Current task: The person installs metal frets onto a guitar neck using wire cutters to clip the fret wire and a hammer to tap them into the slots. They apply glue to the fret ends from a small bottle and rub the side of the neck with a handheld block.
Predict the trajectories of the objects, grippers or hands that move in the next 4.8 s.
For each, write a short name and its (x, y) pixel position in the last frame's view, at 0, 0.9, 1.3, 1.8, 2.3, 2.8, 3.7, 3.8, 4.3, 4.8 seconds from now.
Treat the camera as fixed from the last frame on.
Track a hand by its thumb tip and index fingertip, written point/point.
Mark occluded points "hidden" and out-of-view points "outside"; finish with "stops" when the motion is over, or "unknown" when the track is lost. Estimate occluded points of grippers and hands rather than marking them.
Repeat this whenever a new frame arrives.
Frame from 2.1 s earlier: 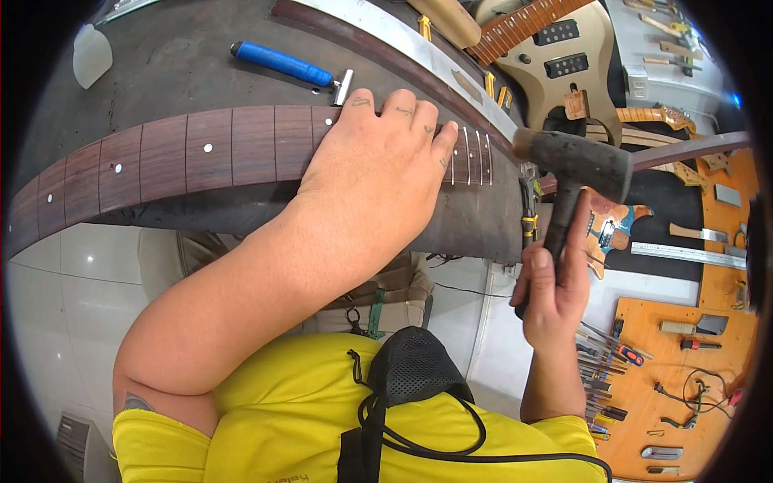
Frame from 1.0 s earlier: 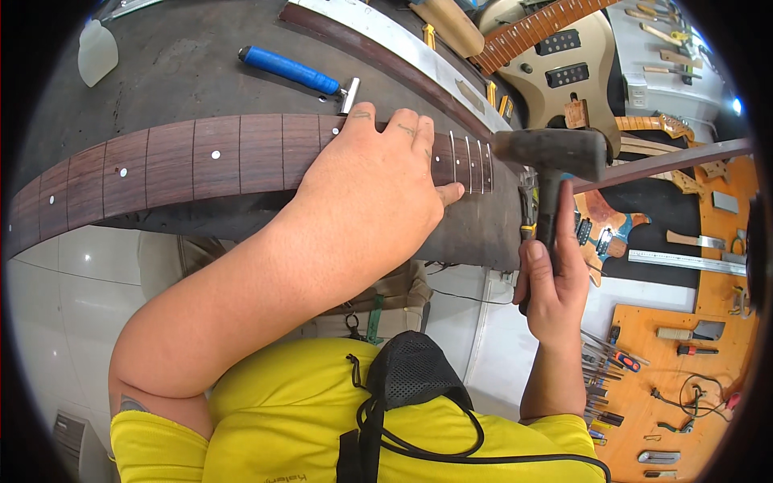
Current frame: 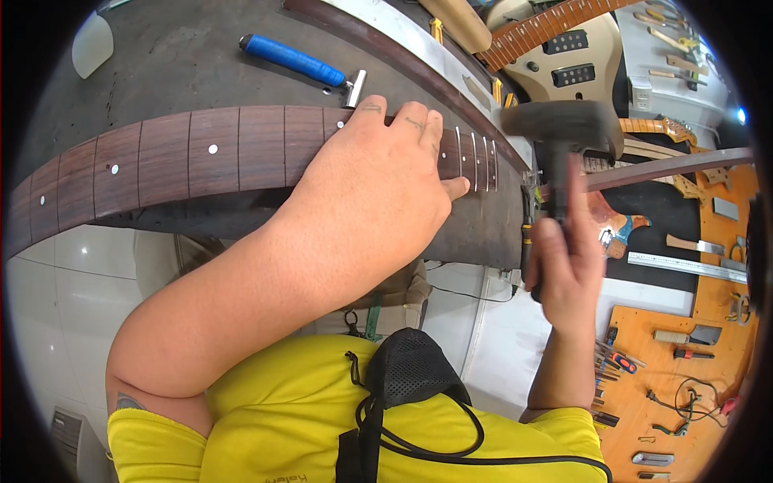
black mallet with brass tip: (557, 157) (587, 142) (570, 180) (551, 257) (534, 254) (529, 250) (511, 244) (510, 242) (565, 232) (541, 209)
blue-handled fret setting tool: (303, 64) (303, 64) (303, 64) (333, 31) outside (396, 51) (456, 161) (455, 160) (458, 165) (462, 165)
left hand: (415, 191)/(446, 179) (414, 187)/(449, 174) (421, 181)/(451, 164) (306, 45)/(316, 24) (294, 27)/(289, 18) (399, 53)/(388, 58) (437, 162)/(443, 140) (434, 163)/(437, 140) (437, 168)/(433, 142) (435, 160)/(424, 136)
right hand: (543, 221)/(565, 160) (561, 200)/(585, 141) (556, 237)/(572, 187) (534, 296)/(540, 262) (518, 295)/(523, 261) (507, 296)/(517, 255) (490, 290)/(516, 250) (491, 292)/(515, 250) (538, 280)/(571, 232) (521, 268)/(547, 212)

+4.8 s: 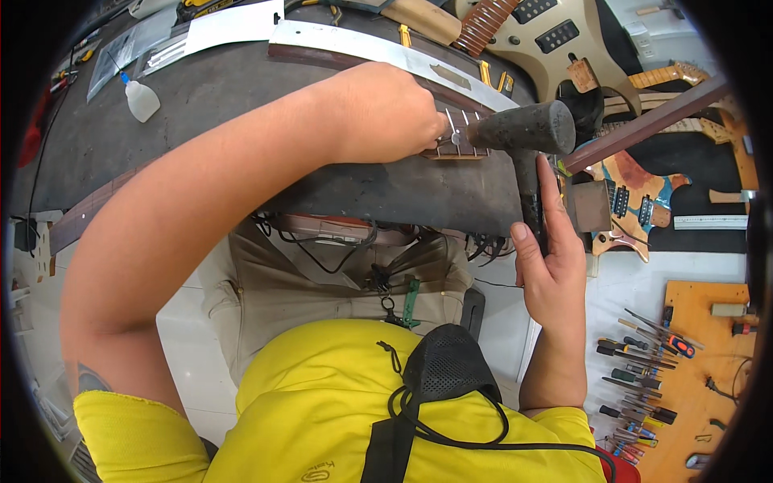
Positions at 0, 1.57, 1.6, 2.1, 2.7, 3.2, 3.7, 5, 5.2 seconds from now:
black mallet with brass tip: (525, 163) (562, 145) (562, 144) (585, 141) (516, 135) (579, 135) (529, 123) (566, 114) (536, 105)
blue-handled fret setting tool: (442, 140) (443, 136) (442, 136) (444, 124) (442, 131) (433, 86) (430, 100) (435, 107) (435, 106)
left hand: (421, 142)/(408, 124) (428, 138)/(413, 120) (428, 138)/(412, 121) (433, 131)/(414, 114) (425, 135)/(405, 119) (432, 103)/(405, 96) (423, 104)/(395, 98) stops
right hand: (516, 225)/(536, 166) (526, 213)/(548, 148) (529, 211)/(554, 148) (560, 198)/(591, 142) (522, 201)/(543, 136) (562, 192)/(589, 135) (521, 166)/(534, 101) (538, 162)/(561, 103) (530, 163)/(551, 102)

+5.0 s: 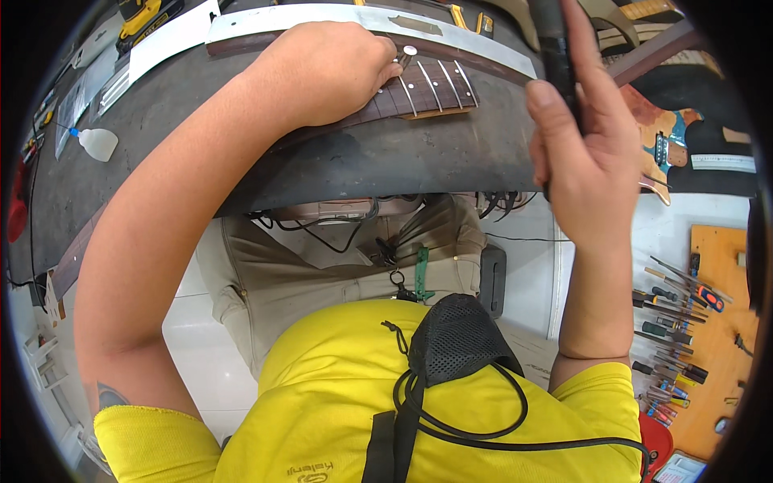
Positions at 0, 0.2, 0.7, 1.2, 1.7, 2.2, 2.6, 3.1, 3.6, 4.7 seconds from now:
black mallet with brass tip: (552, 39) (513, 34) (605, 54) (564, 51) (463, 28) (525, 25) (529, 31) (492, 17) outside (478, 58)
blue-handled fret setting tool: (401, 60) (400, 59) (376, 30) (395, 54) (392, 55) (383, 50) (386, 53) (390, 58) (391, 59) (392, 71)
left hand: (389, 67)/(361, 64) (392, 65)/(361, 62) (388, 42)/(361, 43) (382, 61)/(371, 50) (386, 65)/(366, 57) (383, 58)/(361, 54) (373, 60)/(364, 48) (376, 64)/(367, 54) (376, 70)/(369, 56) (372, 82)/(370, 65)
right hand: (530, 101)/(544, 28) (520, 103)/(532, 29) (593, 115)/(616, 50) (557, 108)/(574, 38) (491, 90)/(491, 21) (520, 72)/(528, 11) (535, 97)/(540, 30) (500, 78)/(499, 2) (533, 45)/outside (503, 136)/(500, 56)

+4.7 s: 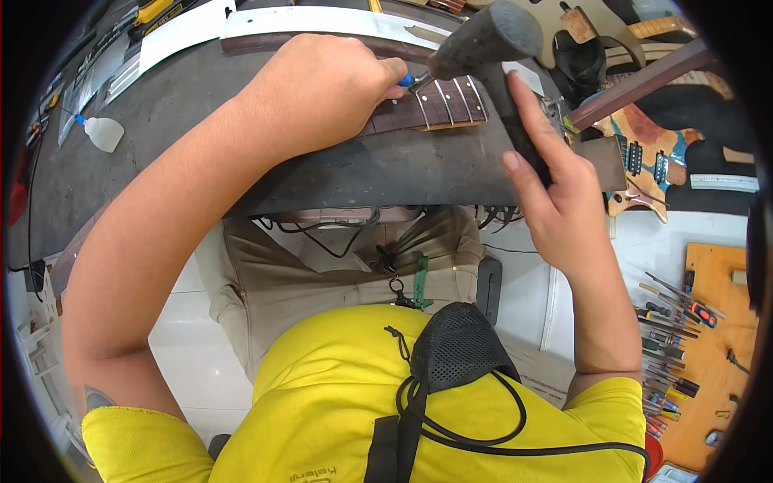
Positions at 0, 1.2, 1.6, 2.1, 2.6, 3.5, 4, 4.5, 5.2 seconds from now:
black mallet with brass tip: (493, 75) (508, 102) (562, 100) (543, 106) (525, 111) (564, 126) (562, 133) (550, 114) (550, 36)
blue-handled fret setting tool: (406, 81) (411, 98) (414, 105) (418, 113) (418, 111) (420, 99) (428, 115) (422, 111) (407, 64)
left hand: (385, 91)/(384, 73) (393, 107)/(393, 88) (392, 113)/(400, 91) (399, 119)/(404, 100) (396, 117)/(400, 96) (405, 110)/(399, 92) (406, 120)/(395, 104) (407, 118)/(399, 99) (395, 71)/(373, 65)
right hand: (512, 154)/(515, 75) (523, 185)/(536, 107) (531, 182)/(558, 103) (527, 192)/(554, 115) (526, 196)/(545, 120) (547, 194)/(579, 134) (525, 206)/(552, 141) (537, 199)/(561, 129) (538, 105)/(551, 40)

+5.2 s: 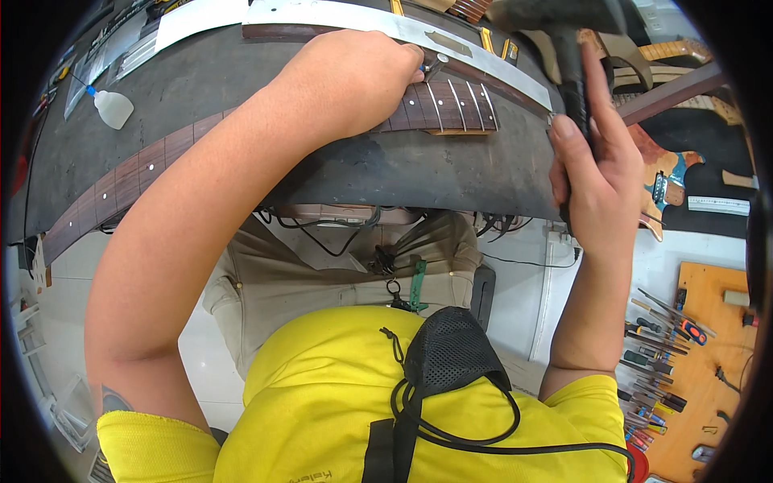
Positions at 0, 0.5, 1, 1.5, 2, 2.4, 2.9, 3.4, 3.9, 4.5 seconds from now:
black mallet with brass tip: (568, 54) (511, 47) (583, 38) (492, 53) (586, 140) (572, 168) (572, 150) (575, 131) (535, 130) (525, 141)
blue-handled fret setting tool: (424, 69) (424, 70) (422, 67) (419, 71) (398, 40) (406, 52) (445, 113) (445, 113) (440, 114) hidden
left hand: (412, 74)/(391, 67) (416, 76)/(395, 71) (408, 73)/(386, 71) (413, 78)/(391, 70) (398, 45)/(374, 45) (404, 59)/(383, 55) (428, 113)/(427, 96) (424, 114)/(421, 108) (416, 111)/(415, 110) (379, 60)/(377, 61)
right hand: (551, 120)/(568, 58) (518, 110)/(520, 48) (573, 93)/(590, 34) (503, 116)/(507, 50) (565, 187)/(592, 144) (556, 212)/(572, 178) (568, 167)/(547, 153) (550, 156)/(527, 156) (531, 147)/(517, 161) (527, 154)/(512, 176)

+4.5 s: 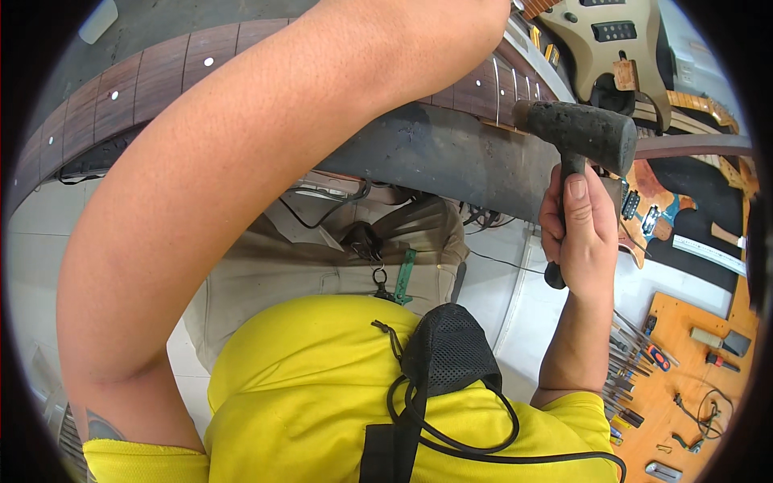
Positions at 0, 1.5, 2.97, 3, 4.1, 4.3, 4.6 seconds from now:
black mallet with brass tip: (574, 157) (629, 173) (633, 132) (602, 124) (627, 86) (634, 85) (637, 66)
blue-handled fret setting tool: hidden (514, 111) (508, 87) (507, 86) (504, 66) (504, 50) (496, 49)
left hand: (450, 22)/(443, 21) (491, 92)/(485, 89) (484, 80)/(470, 75) (484, 81)/(470, 75) (488, 65)/(469, 56) (487, 55)/(465, 47) (488, 46)/(462, 36)
right hand: (576, 171)/(548, 186) (633, 191)/(592, 190) (624, 147)/(594, 176) (611, 144)/(585, 176) (608, 90)/(589, 136) (640, 100)/(607, 130) (635, 67)/(606, 100)

